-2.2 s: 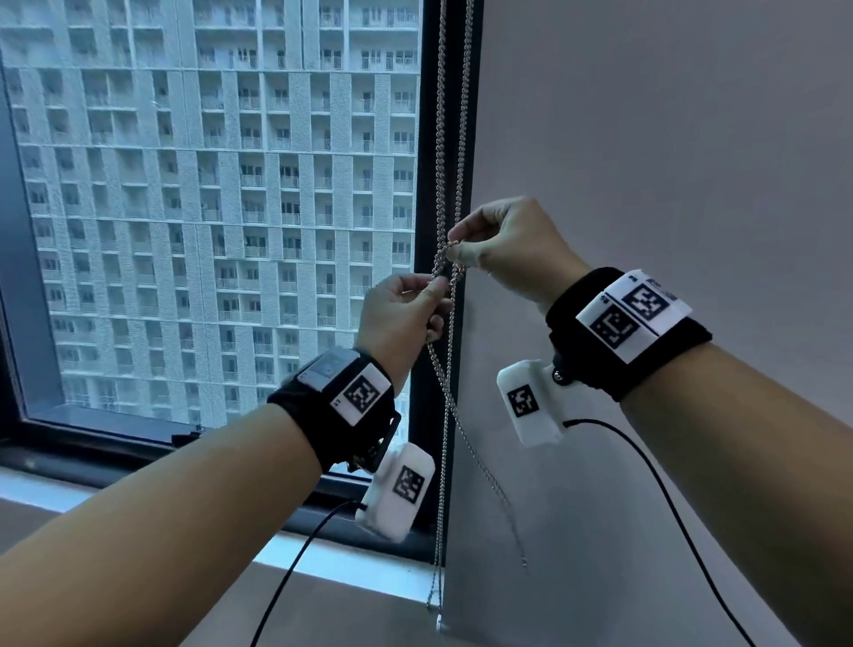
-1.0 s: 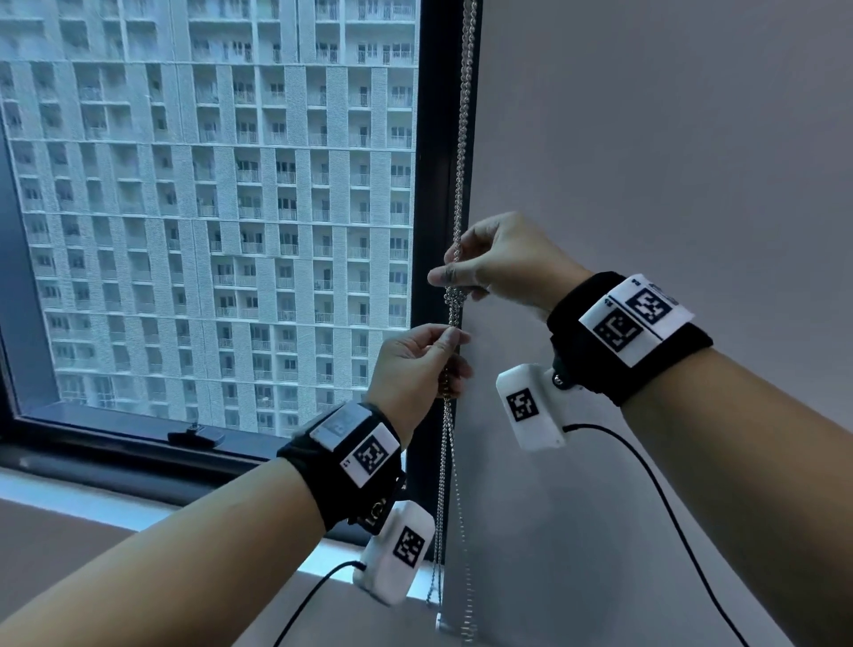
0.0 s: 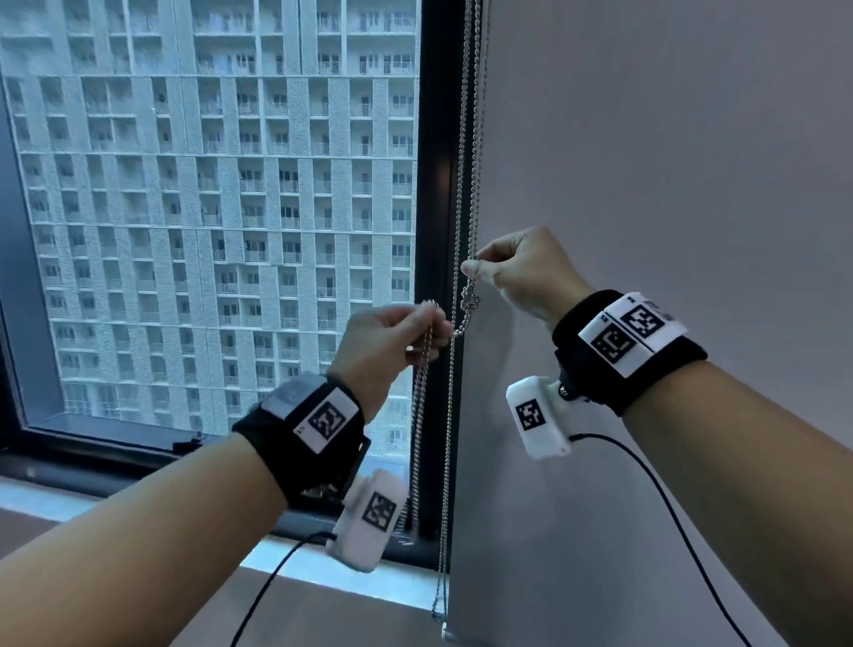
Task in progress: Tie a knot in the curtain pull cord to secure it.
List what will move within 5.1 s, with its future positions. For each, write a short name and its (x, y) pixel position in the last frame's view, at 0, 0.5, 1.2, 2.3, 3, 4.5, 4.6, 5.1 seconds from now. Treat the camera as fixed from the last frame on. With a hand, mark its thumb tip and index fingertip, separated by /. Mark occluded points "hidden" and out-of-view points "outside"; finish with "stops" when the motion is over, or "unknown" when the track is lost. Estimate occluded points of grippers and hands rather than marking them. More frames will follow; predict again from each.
silver beaded pull cord: (468, 299) (449, 276) (448, 284) (454, 294) (457, 291) (451, 320) (452, 318) (461, 315)
left hand: (431, 310)/(443, 321) (462, 217)/(470, 231) (430, 268)/(458, 246) (428, 287)/(427, 277) (419, 298)/(420, 312) (453, 360)/(462, 357) (455, 361)/(464, 360) (461, 368)/(475, 372)
right hand: (460, 263)/(471, 277) (452, 269)/(449, 281) (459, 266)/(463, 270) (452, 279)/(458, 275) (452, 295)/(461, 293) (449, 275)/(443, 296) (449, 258)/(446, 275) (447, 248)/(444, 259)

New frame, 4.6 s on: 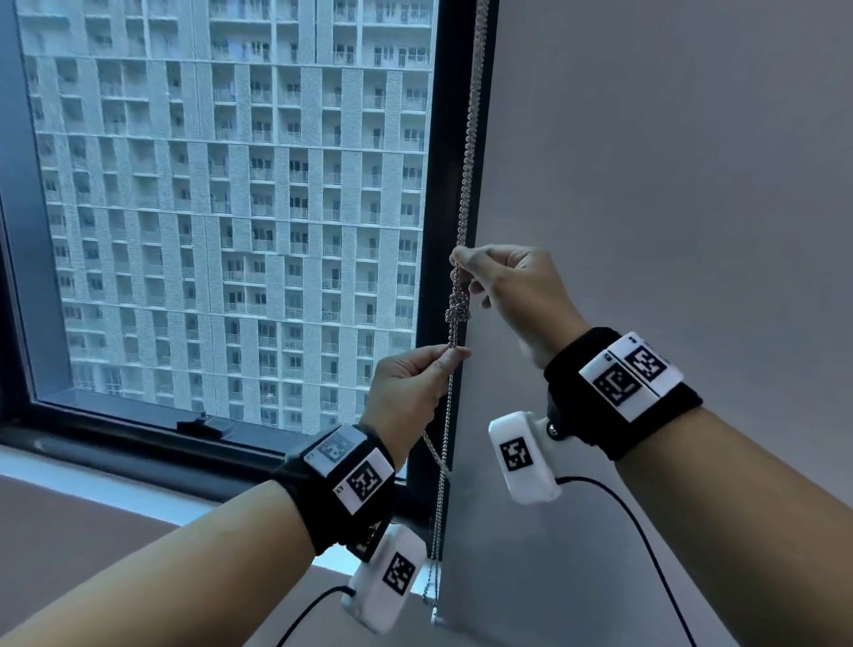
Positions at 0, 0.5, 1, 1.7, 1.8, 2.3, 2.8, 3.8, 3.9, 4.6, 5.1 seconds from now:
silver beaded pull cord: (457, 308) (466, 305) (496, 305) (469, 295) (467, 295) (453, 291) (464, 290) (453, 310) (455, 309) (467, 308) (454, 312)
left hand: (458, 350)/(467, 350) (464, 357)/(477, 362) (449, 449)/(450, 456) (475, 214)/(481, 225) (485, 208)/(489, 216) (489, 216)/(485, 227) (473, 257)/(474, 231) (425, 333)/(438, 321) (425, 345)/(440, 338) (429, 366)/(443, 376) (447, 397)/(460, 403)
right hand: (457, 249)/(453, 266) (455, 239)/(452, 250) (494, 243)/(491, 249) (472, 242)/(467, 246) (470, 243)/(464, 246) (464, 248)/(462, 255) (473, 248)/(470, 252) (448, 288)/(450, 289) (447, 287)/(449, 284) (463, 279)/(461, 282) (439, 290)/(444, 305)

